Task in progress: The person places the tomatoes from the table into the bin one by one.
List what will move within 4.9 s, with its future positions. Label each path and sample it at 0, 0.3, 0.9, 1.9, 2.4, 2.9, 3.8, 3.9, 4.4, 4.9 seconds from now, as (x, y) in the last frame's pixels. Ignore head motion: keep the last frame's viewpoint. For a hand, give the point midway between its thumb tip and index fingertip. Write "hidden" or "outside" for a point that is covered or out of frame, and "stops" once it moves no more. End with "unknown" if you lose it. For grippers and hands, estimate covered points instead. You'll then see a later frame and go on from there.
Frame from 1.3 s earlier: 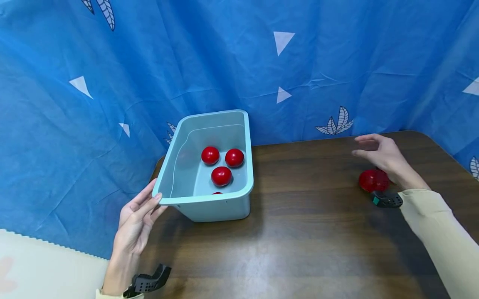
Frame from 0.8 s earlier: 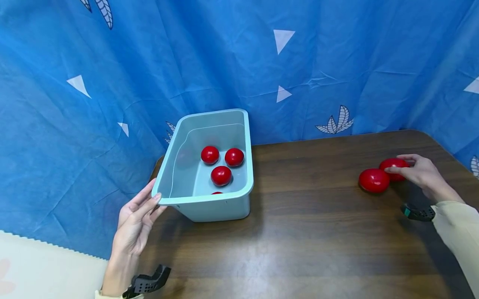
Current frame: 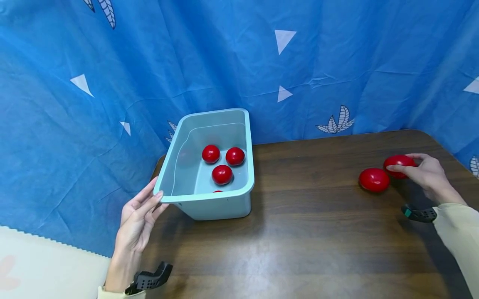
red tomato: (398, 166) (398, 158) (345, 130) (234, 115) (209, 129) (202, 139) (201, 146) (201, 146) (201, 146) (195, 190)
right hand: (409, 161) (407, 152) (348, 122) (232, 109) (207, 124) (200, 135) (198, 143) stops

